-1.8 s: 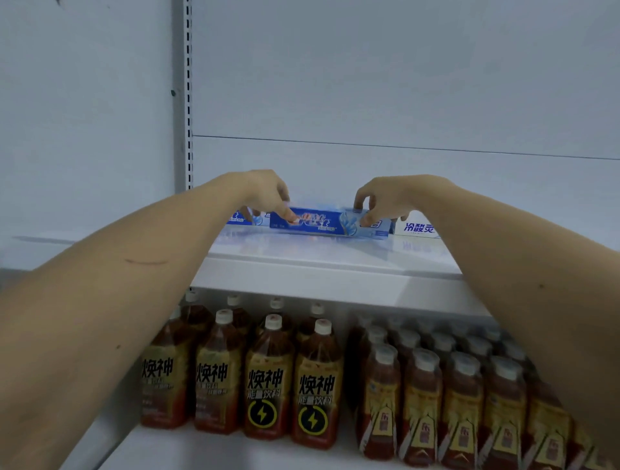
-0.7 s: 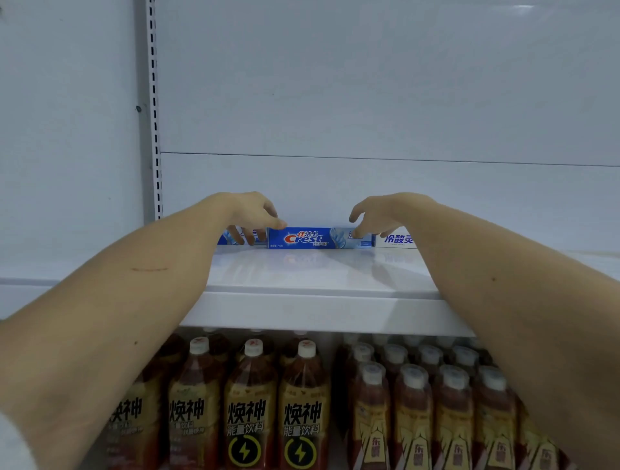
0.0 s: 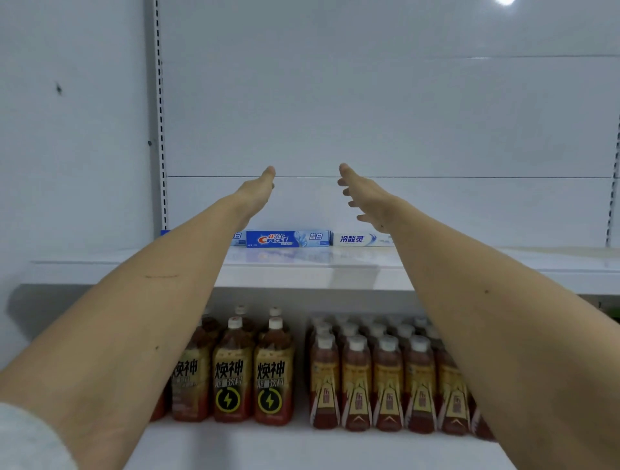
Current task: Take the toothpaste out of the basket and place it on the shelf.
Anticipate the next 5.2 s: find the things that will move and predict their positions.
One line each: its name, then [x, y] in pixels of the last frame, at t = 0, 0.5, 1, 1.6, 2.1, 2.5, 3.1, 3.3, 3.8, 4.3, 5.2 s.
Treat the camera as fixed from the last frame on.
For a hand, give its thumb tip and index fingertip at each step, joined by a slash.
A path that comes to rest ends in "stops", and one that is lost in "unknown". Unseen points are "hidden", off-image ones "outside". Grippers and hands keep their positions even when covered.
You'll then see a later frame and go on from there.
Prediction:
left hand: [271, 167]/[272, 186] [243, 162]/[266, 184] [174, 359]/[223, 349] outside outside outside outside outside outside outside outside
right hand: [342, 164]/[341, 183] [379, 182]/[356, 194] [329, 364]/[304, 351] outside outside outside outside outside outside outside outside

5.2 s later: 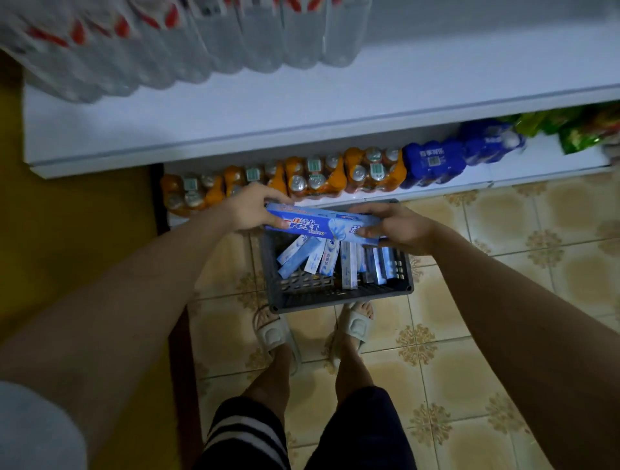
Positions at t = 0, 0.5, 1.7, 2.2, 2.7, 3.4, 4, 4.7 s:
blue Crest toothpaste box: [323, 225] [296, 149] hidden hidden hidden hidden hidden hidden
left hand: [286, 225]/[292, 205] [212, 159]/[222, 132] unknown
right hand: [359, 231]/[349, 212] [401, 163]/[380, 117] unknown

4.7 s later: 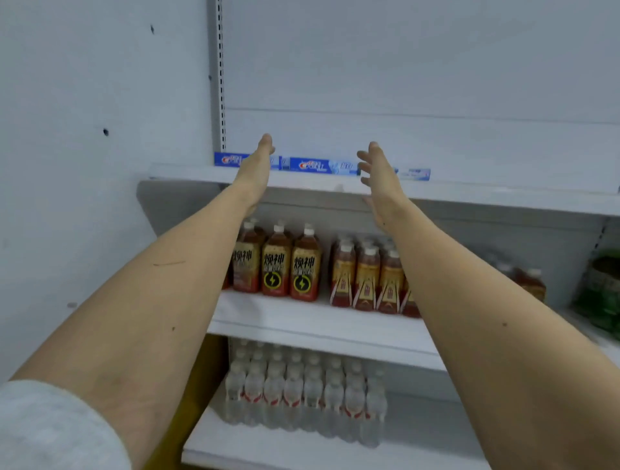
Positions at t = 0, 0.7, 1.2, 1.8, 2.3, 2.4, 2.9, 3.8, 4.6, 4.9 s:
left hand: [266, 135]/[276, 148] [285, 307]/[294, 312] [296, 398]/[313, 417] outside outside outside outside outside outside outside
right hand: [372, 145]/[356, 153] [362, 310]/[347, 312] [337, 405]/[327, 411] outside outside outside outside outside outside outside

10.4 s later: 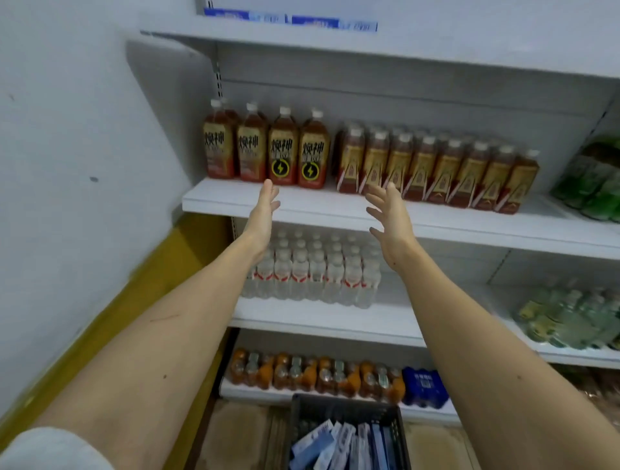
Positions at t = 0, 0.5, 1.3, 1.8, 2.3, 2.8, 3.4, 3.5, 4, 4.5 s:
blue Crest toothpaste box: [379, 451] [379, 451] [379, 451] [381, 452] [371, 456] [365, 446] [364, 399] [368, 393] [368, 347] [370, 298]
left hand: [266, 182]/[277, 189] [320, 293]/[321, 298] [353, 415]/[355, 425] [373, 449]/[375, 459] [375, 453]/[373, 463] [364, 443]/[361, 446] [357, 386]/[358, 398] [358, 378]/[359, 389] [359, 333]/[357, 336] [352, 278]/[351, 278]
right hand: [389, 184]/[368, 186] [394, 293]/[378, 294] [377, 425]/[369, 431] [378, 458]/[381, 454] outside/[375, 464] [380, 457]/[372, 449] [368, 402]/[362, 403] [374, 396]/[367, 399] [384, 355]/[370, 360] [389, 297]/[376, 307]

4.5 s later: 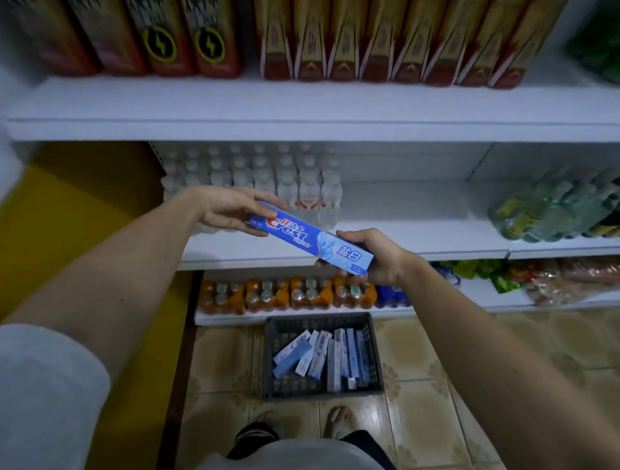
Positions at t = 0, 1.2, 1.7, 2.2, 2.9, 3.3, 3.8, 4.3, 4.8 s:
blue Crest toothpaste box: [311, 238] outside outside outside outside outside outside hidden hidden
left hand: [277, 220]/[286, 213] outside outside outside outside unknown
right hand: [337, 233]/[321, 247] outside outside outside outside unknown

